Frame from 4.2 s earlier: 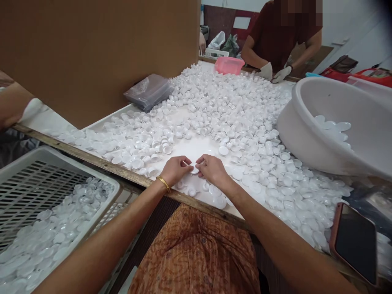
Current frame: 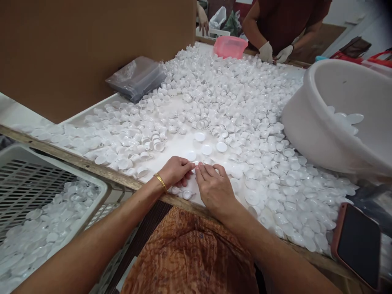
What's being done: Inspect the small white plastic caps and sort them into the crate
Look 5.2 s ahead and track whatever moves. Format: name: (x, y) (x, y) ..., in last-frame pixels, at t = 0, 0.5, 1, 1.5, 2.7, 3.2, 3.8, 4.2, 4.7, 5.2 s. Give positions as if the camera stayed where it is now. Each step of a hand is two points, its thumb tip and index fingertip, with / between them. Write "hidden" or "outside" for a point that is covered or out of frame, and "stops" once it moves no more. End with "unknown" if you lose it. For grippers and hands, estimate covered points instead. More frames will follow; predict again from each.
white plastic cap: (194, 170) (200, 179) stops
left hand: (195, 165)/(192, 174) (179, 180)/(178, 181) (183, 171)/(184, 167) (195, 158)/(197, 150) (218, 158)/(218, 143) (218, 174)/(222, 145) (223, 154)/(224, 144) (224, 160)/(219, 149) (221, 159)/(218, 154) (219, 155)/(218, 152)
right hand: (199, 179)/(195, 168) (211, 175)/(209, 162) (207, 161)/(205, 159) (220, 179)/(218, 180) (230, 162)/(233, 150) (226, 169)/(229, 151) (225, 168)/(228, 152) (228, 168)/(228, 152) (224, 169)/(220, 161) (220, 169)/(218, 161)

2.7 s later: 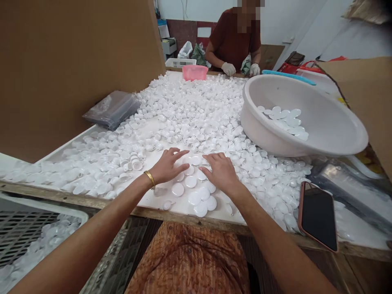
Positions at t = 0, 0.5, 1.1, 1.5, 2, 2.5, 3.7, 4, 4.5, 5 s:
handful of white plastic caps: (194, 169) (195, 169) (197, 168) (196, 167) (193, 162) (193, 165) (187, 165) (199, 166) (200, 170) (201, 166)
left hand: (189, 165)/(190, 153) (193, 180)/(194, 154) (196, 161)/(198, 153) (198, 167)/(195, 158) (195, 167)/(194, 162) (194, 163)/(194, 160) (184, 163)/(185, 158) (197, 165)/(194, 153) (195, 187)/(198, 155) (202, 179)/(201, 155)
right hand: (202, 167)/(203, 157) (200, 174)/(200, 158) (200, 173)/(201, 159) (203, 173)/(201, 159) (196, 174)/(193, 168) (193, 175)/(192, 168) (180, 181)/(182, 167) (206, 166)/(205, 156) (203, 178)/(203, 160) (204, 175)/(202, 157)

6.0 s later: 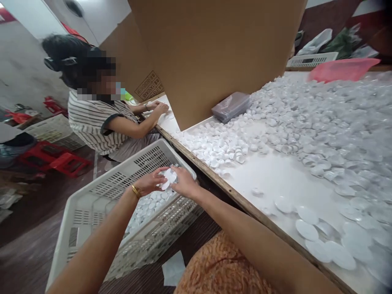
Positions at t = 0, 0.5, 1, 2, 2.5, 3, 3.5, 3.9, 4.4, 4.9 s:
handful of white plastic caps: (322, 241) (322, 241) (322, 241) (322, 241) (315, 228) (322, 225) (326, 228) (338, 214) (359, 191) (327, 215)
left hand: (168, 181)/(170, 170) (183, 170)/(182, 166) (328, 246)/(357, 220) (284, 196)/(293, 190) (297, 230)/(330, 215) (305, 223)/(324, 209) (307, 228)/(330, 214) (336, 228)/(339, 202) (377, 217)/(366, 191) (333, 224)/(326, 207)
right hand: (173, 184)/(172, 169) (204, 207)/(195, 199) outside (342, 250)/(351, 219) (335, 248)/(338, 221) (338, 244)/(342, 216) (332, 245)/(341, 215) (350, 233)/(344, 202) (359, 201)/(357, 181) (334, 220)/(332, 206)

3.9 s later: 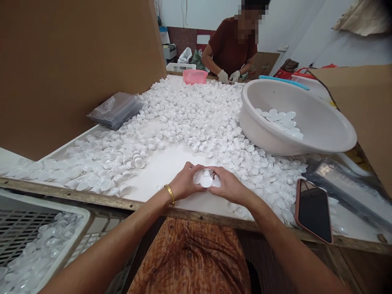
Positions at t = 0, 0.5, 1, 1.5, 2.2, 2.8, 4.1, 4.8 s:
handful of white plastic caps: (206, 179) (207, 160) (202, 183) (201, 186) hidden hidden hidden hidden
left hand: (207, 189)/(206, 170) (212, 173)/(209, 158) (202, 189)/(201, 178) (206, 191)/(202, 181) outside (72, 222)/(79, 210) (170, 153)/(173, 147) (183, 153)/(181, 156)
right hand: (211, 188)/(206, 169) (204, 168)/(204, 154) (201, 186)/(203, 175) (199, 188)/(203, 176) outside/(12, 259) (142, 221)/(130, 217) (203, 173)/(198, 166) (204, 167)/(196, 162)

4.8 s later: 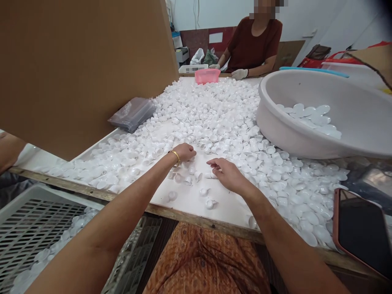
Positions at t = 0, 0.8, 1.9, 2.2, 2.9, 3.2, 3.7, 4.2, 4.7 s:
left hand: (194, 154)/(192, 158) (196, 164)/(196, 164) (203, 157)/(203, 158) (211, 164)/(210, 165) (209, 185)/(209, 182) (203, 174)/(201, 177) (202, 176)/(206, 175) (185, 183)/(185, 178) (194, 197)/(194, 195)
right hand: (216, 170)/(207, 164) (210, 174)/(207, 168) (215, 168)/(217, 164) (215, 170)/(217, 167) (216, 170)/(218, 166) (215, 174)/(218, 165) (217, 169)/(219, 165) (218, 165)/(218, 166) (202, 182)/(200, 178)

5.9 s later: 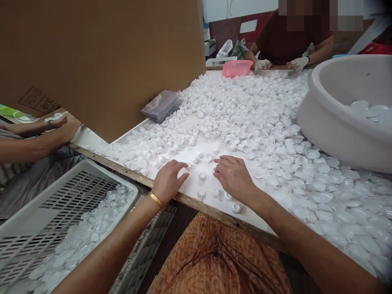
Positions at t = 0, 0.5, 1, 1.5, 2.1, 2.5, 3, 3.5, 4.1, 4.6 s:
left hand: (190, 175)/(191, 168) (191, 177)/(190, 175) (184, 172)/(187, 170) (194, 164)/(195, 161) (202, 153)/(202, 152) (206, 158)/(204, 156) (219, 158)/(219, 157) (255, 191)/(257, 188) (260, 204)/(252, 210) (263, 176)/(261, 177)
right hand: (216, 172)/(216, 175) (216, 167)/(216, 170) (215, 167)/(212, 164) (219, 161)/(218, 165) (223, 160)/(219, 163) (240, 153)/(236, 155) (249, 155)/(243, 155) (298, 185)/(288, 185) (294, 229)/(297, 221) (273, 179)/(275, 182)

